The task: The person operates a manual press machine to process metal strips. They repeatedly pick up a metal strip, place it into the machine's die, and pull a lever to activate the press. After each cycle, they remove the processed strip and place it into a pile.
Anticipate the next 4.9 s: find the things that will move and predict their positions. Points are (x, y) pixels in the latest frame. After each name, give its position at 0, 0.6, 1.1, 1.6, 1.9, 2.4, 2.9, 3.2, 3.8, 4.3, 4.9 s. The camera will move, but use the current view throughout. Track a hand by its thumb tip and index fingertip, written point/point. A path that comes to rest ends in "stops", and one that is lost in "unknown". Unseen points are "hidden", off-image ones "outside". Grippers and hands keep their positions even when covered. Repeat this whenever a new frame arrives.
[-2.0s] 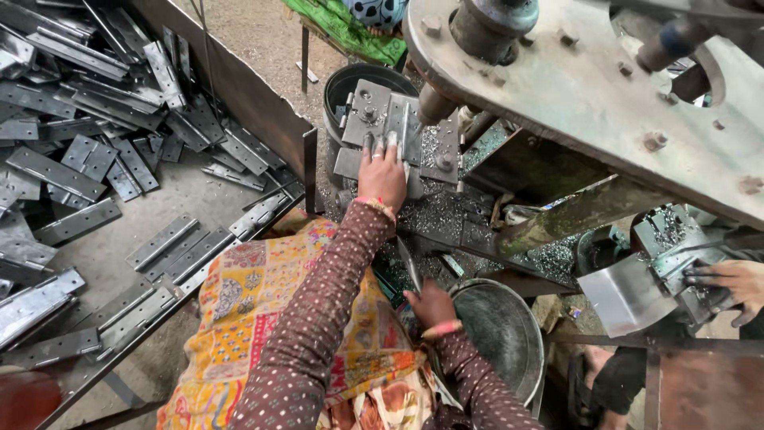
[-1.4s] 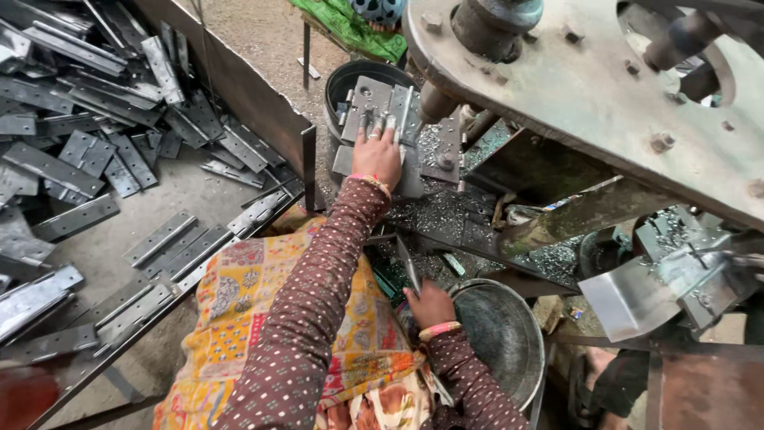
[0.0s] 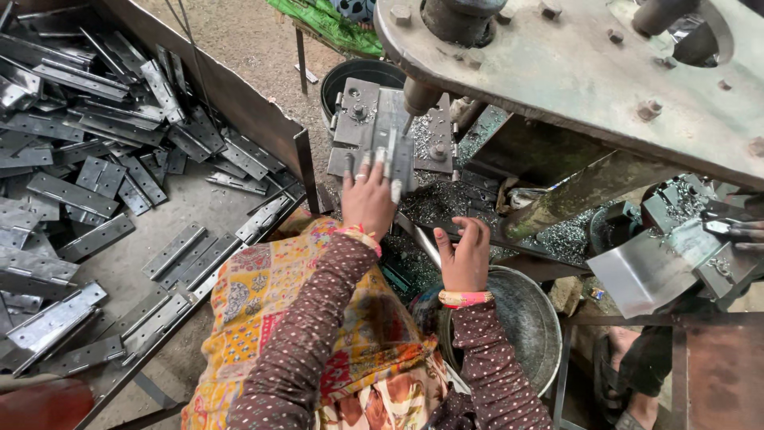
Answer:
metal press lever: (424, 244) (417, 243) (415, 253) (414, 258) (413, 258) (437, 244) (442, 242) (434, 244) stops
steel hinge: (393, 155) (397, 147) (395, 142) (395, 127) (399, 106) (406, 112) stops
steel hinge: hidden hidden hidden hidden hidden outside outside (12, 297) (381, 157) (412, 170) (410, 184)
left hand: (386, 191)/(381, 179) (387, 182)/(386, 170) (386, 177)/(384, 167) (389, 174)/(387, 168) (390, 151)/(387, 150) (215, 193)/(201, 182) (28, 285)/outside (78, 294)/(28, 299) (355, 186)/(347, 162) (374, 188)/(382, 171) (407, 223)/(395, 208)
right hand: (435, 231)/(458, 220) (417, 274)/(436, 260) (413, 279)/(434, 269) (411, 285)/(433, 275) (411, 282)/(432, 277) (437, 270)/(461, 269) (443, 273)/(464, 269) (436, 271)/(456, 268) (427, 272)/(450, 270) (426, 271)/(448, 269) (426, 269)/(451, 263)

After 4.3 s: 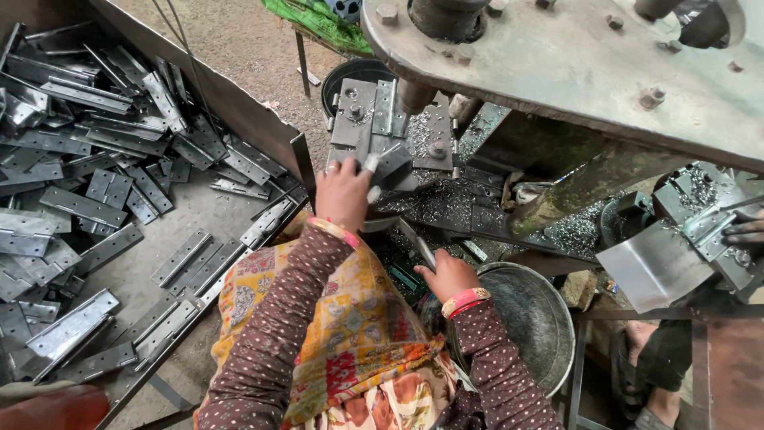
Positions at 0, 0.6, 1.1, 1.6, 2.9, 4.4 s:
metal press lever: (420, 246) (424, 245) (422, 240) (416, 262) (422, 239) (418, 242)
steel hinge: (389, 167) (389, 182) (385, 163) (386, 157) (385, 118) (381, 152)
left hand: (359, 187)/(366, 171) (392, 220)/(380, 207) (378, 201)/(374, 193) (376, 189)/(376, 184) (379, 159)/(383, 156) (376, 171)/(381, 155)
right hand: (417, 268)/(439, 265) (416, 266)/(441, 259) (413, 261)/(441, 257) (414, 286)/(432, 283) (419, 270)/(442, 262) (411, 263)/(437, 261)

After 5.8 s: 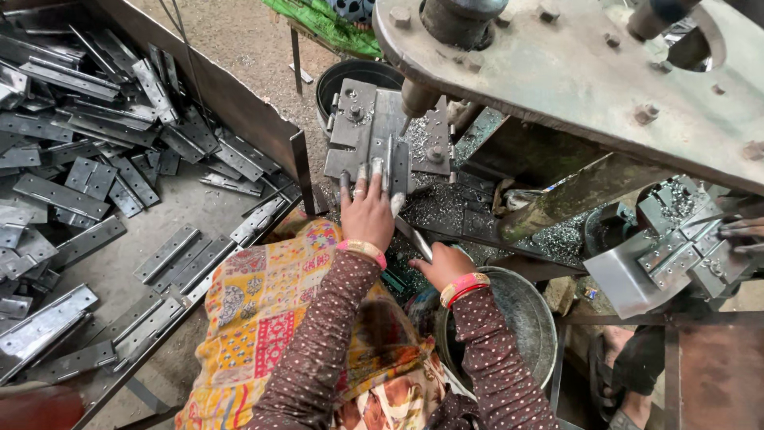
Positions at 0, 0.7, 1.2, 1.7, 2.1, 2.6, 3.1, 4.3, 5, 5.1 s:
metal press lever: (417, 239) (420, 245) (420, 243) (422, 243) (420, 255) (445, 246) hidden (418, 253) (413, 268) (414, 264)
steel hinge: (389, 165) (390, 141) (394, 129) (394, 116) (380, 117) (380, 117) (380, 117) (394, 102) (399, 107) (400, 105)
steel hinge: hidden hidden hidden hidden hidden (6, 224) (1, 254) (391, 160) (396, 163) (397, 160)
left hand: (388, 197)/(381, 187) (386, 172)/(383, 166) (390, 170)/(388, 166) (391, 161)/(388, 160) (376, 157)/(370, 152) (50, 208)/(8, 193) (17, 256)/outside (388, 197)/(385, 187) stops
right hand: (411, 263)/(436, 260) (414, 272)/(437, 269) (415, 271)/(438, 265) (416, 271)/(439, 263) (417, 283)/(434, 279) (434, 268)/(455, 269) unknown

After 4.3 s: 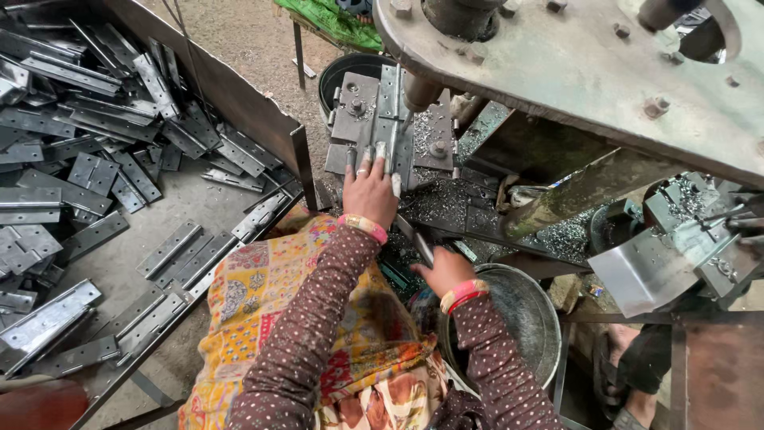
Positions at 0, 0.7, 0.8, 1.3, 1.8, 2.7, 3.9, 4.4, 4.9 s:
metal press lever: (419, 245) (414, 261) (415, 256) (414, 258) (412, 257) (416, 232) (409, 254) (414, 242) (419, 236)
steel hinge: (392, 150) (397, 154) (398, 151) (393, 136) (397, 121) (397, 164) (390, 143) (391, 127) (395, 114)
left hand: (389, 188)/(386, 178) (386, 186)/(384, 177) (386, 187)/(384, 178) (388, 172)/(384, 165) (393, 163)/(391, 155) (399, 207)/(395, 191) (389, 182)/(384, 178) (390, 165)/(386, 159) (394, 159)/(390, 158)
right hand: (413, 269)/(437, 266) (412, 284)/(429, 280) (414, 286)/(433, 281) (410, 281)/(428, 280) (411, 279)/(429, 279) (426, 233)/(446, 229) (409, 273)/(429, 265) (418, 267)/(435, 262) (418, 264)/(438, 257)

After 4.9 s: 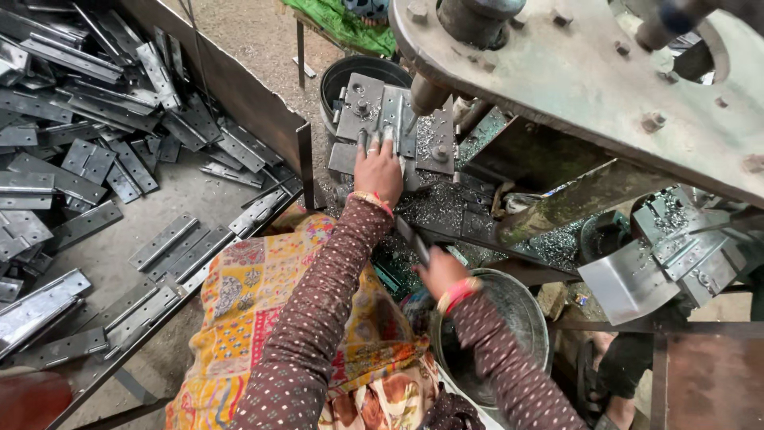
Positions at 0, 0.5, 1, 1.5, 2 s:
metal press lever: (415, 242) (418, 248) (424, 250) (445, 243) (421, 246)
steel hinge: hidden hidden outside outside (126, 225)
left hand: (395, 166)/(390, 164) (392, 154)/(388, 155) (324, 176)/(322, 165) (45, 233)/(15, 222) (128, 236)/(96, 217)
right hand: (414, 270)/(433, 264) (415, 274)/(435, 267) (422, 276)/(443, 272) (442, 273)/(464, 271) (419, 268)/(437, 258)

